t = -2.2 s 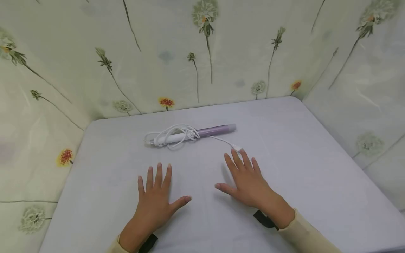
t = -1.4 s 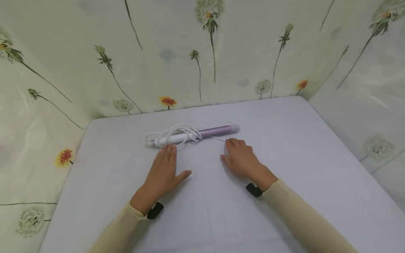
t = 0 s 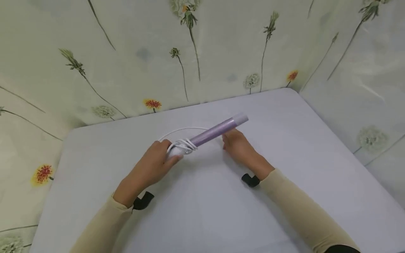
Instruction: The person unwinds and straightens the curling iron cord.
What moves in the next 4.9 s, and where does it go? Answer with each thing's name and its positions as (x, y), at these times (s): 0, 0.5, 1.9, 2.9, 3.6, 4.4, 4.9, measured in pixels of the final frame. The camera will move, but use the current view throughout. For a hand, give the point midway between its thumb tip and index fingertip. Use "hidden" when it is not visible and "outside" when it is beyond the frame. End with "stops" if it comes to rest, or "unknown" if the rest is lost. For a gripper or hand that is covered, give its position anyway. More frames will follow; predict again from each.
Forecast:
purple and white corded curling iron: (199, 140) (197, 195) (193, 138) (191, 139) (191, 153) (192, 161) (192, 160)
left hand: (186, 153) (191, 188) (189, 155) (186, 156) (186, 159) (187, 210) (189, 168)
right hand: (228, 132) (236, 134) (186, 152) (191, 165) (195, 183) (205, 197) (218, 222)

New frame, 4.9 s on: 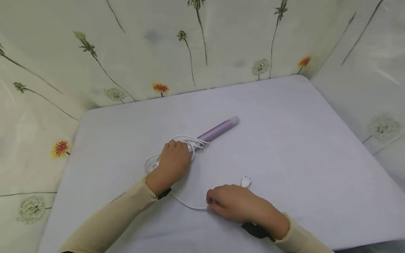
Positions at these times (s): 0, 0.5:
left hand: (193, 152) (186, 147)
right hand: (218, 203) (204, 202)

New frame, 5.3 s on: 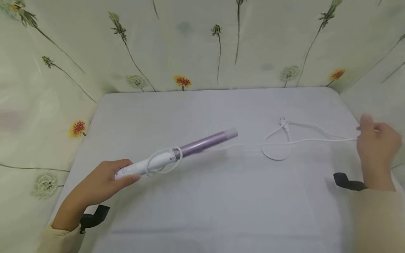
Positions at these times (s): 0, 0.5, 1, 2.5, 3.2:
purple and white corded curling iron: (177, 153) (198, 137) (215, 188) (144, 124) hidden
left hand: (149, 174) (168, 171) (170, 199) (142, 159) unknown

